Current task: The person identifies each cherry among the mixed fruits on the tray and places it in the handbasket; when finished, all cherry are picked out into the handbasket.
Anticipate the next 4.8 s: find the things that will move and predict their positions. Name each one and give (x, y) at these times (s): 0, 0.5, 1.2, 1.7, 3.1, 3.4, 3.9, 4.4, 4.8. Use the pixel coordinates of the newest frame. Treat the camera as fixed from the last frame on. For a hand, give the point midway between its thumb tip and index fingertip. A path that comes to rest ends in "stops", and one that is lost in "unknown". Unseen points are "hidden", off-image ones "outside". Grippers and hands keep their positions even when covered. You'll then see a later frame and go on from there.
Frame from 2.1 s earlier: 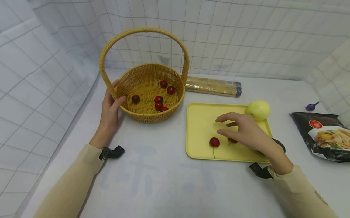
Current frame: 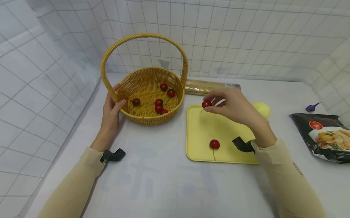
red cherry with stem: (207, 104) (178, 92) (152, 106) (133, 109) stops
red cherry with stem: (214, 144) (214, 144) (214, 144) (214, 144) (214, 144) (214, 144) (213, 141) (212, 133) (209, 127)
right hand: (199, 108) (169, 96) (145, 108) (145, 105) (195, 126) (201, 133) (205, 142) (204, 136) (202, 131)

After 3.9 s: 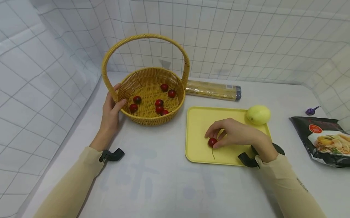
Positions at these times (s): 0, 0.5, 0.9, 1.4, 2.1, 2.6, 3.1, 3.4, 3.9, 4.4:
red cherry with stem: (213, 142) (212, 134) (209, 128) (203, 127) (196, 121) (183, 107) (155, 105) (144, 109) (142, 113) (142, 113)
right hand: (205, 143) (204, 137) (201, 132) (197, 130) (192, 123) (178, 110) (152, 108) (141, 112) (156, 104) (188, 115)

